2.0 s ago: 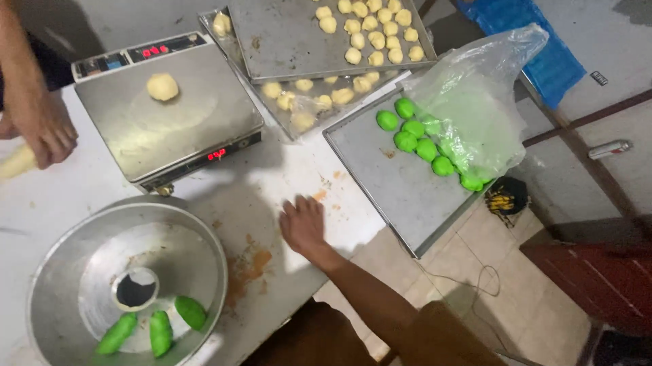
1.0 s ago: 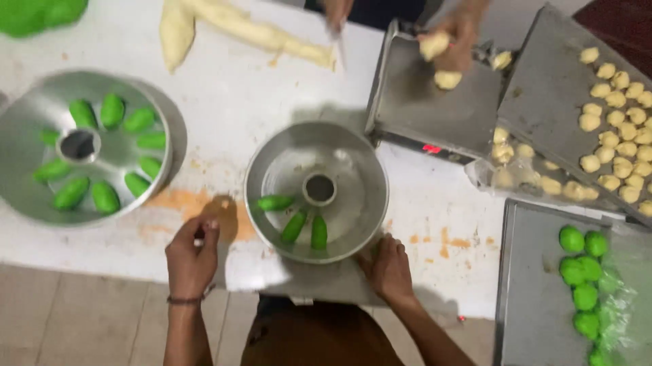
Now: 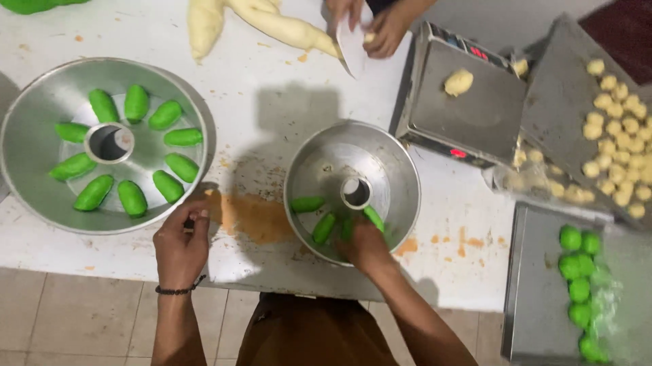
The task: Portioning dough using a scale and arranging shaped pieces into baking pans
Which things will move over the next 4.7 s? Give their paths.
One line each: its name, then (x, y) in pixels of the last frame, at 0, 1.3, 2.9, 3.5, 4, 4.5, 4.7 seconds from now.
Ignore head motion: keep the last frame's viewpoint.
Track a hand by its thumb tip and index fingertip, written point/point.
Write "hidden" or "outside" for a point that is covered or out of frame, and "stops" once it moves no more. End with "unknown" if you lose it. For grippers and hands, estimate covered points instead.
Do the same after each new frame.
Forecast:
green dough piece: (346, 229) (371, 273) (332, 235) stops
green dough piece: (374, 218) (374, 218) (402, 263) (350, 227) stops
green dough piece: (570, 238) (570, 238) (570, 238) (570, 238) (570, 238) (545, 237) hidden
left hand: (203, 214)/(204, 205) (190, 201)/(198, 193) (201, 215)/(209, 208) (186, 221)/(195, 208) unknown
right hand: (340, 240)/(353, 228) (375, 276)/(373, 262) (383, 275)/(401, 254) (349, 239)/(350, 222) (421, 236)/(421, 227) (535, 243)/(540, 232) (428, 242)/(441, 240)

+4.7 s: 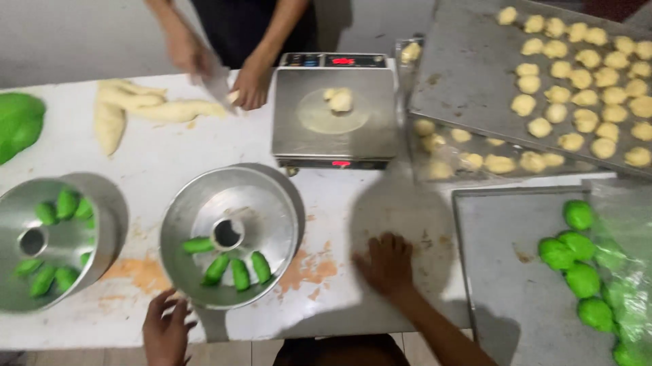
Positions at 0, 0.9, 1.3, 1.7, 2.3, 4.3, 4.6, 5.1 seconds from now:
green dough piece: hidden hidden hidden (338, 270) (270, 243) (267, 285) stops
green dough piece: (555, 253) (555, 253) (555, 253) (555, 253) (555, 253) (387, 265) (378, 260) hidden
left hand: (182, 300)/(175, 290) (159, 311)/(161, 303) (147, 310)/(153, 303) (141, 313)/(149, 304) (122, 332)/(129, 324) (161, 297)/(155, 289) (147, 307)/(147, 301) (152, 313)/(152, 306)
right hand: (363, 258)/(381, 252) (346, 240)/(363, 238) (334, 235)/(354, 234) (344, 281)/(340, 269) (275, 258)/(272, 239) (374, 266)/(385, 255) (372, 258)/(381, 244) (352, 241)/(358, 242)

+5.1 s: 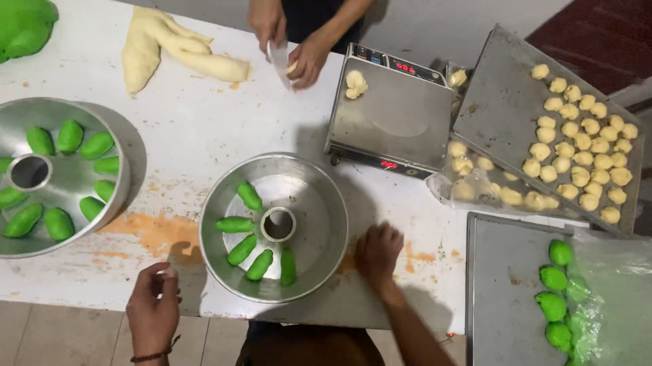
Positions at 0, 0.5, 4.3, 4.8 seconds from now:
left hand: (171, 276)/(170, 268) (167, 272)/(168, 267) (155, 246)/(149, 235) (144, 277)/(143, 266)
right hand: (374, 236)/(378, 238) (362, 234)/(373, 244) (353, 267)/(372, 259) (356, 251)/(372, 253)

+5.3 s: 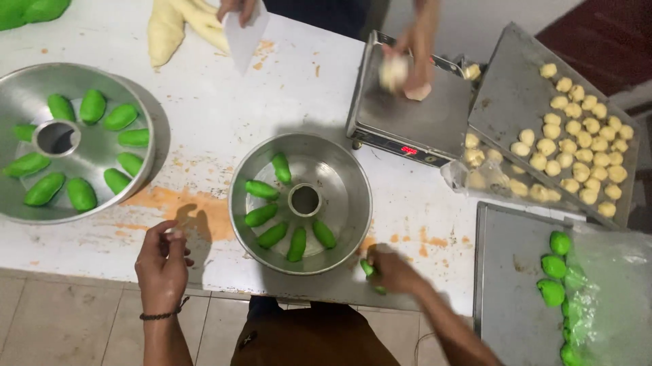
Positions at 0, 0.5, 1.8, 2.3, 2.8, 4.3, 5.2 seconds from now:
green dough piece: (370, 271) (326, 213) (320, 240) stops
green dough piece: (551, 292) (551, 292) (505, 284) (412, 267) hidden (354, 266) (331, 212)
left hand: (176, 236)/(177, 226) (146, 280)/(144, 270) unknown
right hand: (372, 280)/(369, 270) (330, 225)/(324, 205) (488, 290)/(494, 282) (383, 272)/(396, 262) (392, 231)/(395, 231) (341, 277)/(357, 271) (337, 222)/(339, 208)

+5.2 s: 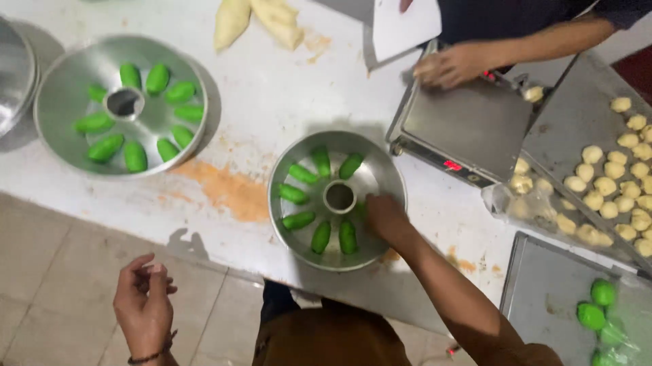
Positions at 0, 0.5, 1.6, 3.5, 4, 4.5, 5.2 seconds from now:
green dough piece: (347, 237) (403, 241) (404, 287) (322, 234) stops
green dough piece: (362, 210) (358, 226) stops
green dough piece: (591, 315) (591, 315) (591, 315) (446, 259) hidden hidden hidden
left hand: (155, 265)/(155, 259) (176, 246)/(174, 237) (184, 232)/(183, 223) unknown
right hand: (367, 222)/(370, 208) (402, 249)/(397, 235) (403, 292)/(398, 274) (411, 266)/(432, 257) (433, 259)/(441, 256) (398, 248)/(407, 242) (415, 215)/(438, 219)

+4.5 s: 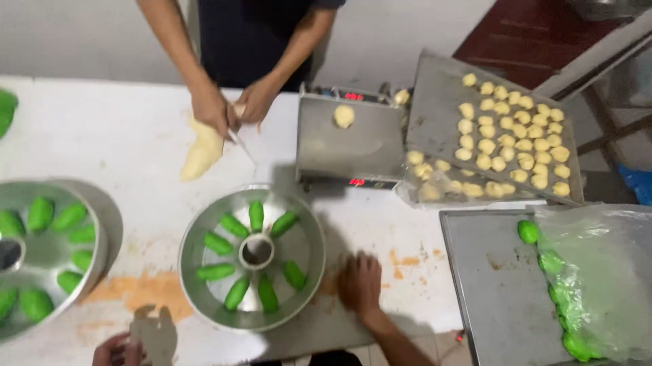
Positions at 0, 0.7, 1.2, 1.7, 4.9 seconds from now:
green dough piece: hidden hidden hidden (307, 258) (281, 285)
green dough piece: (528, 232) (528, 232) (528, 232) (528, 232) (372, 297)
left hand: (134, 341)/(128, 335) (114, 362)/(113, 357) (111, 358)/(111, 352) outside/(104, 361) (121, 356)/(109, 342)
right hand: (344, 272)/(349, 263) (346, 236)/(367, 229) (326, 282)/(336, 261) (322, 271)/(319, 253) (354, 308)/(361, 289)

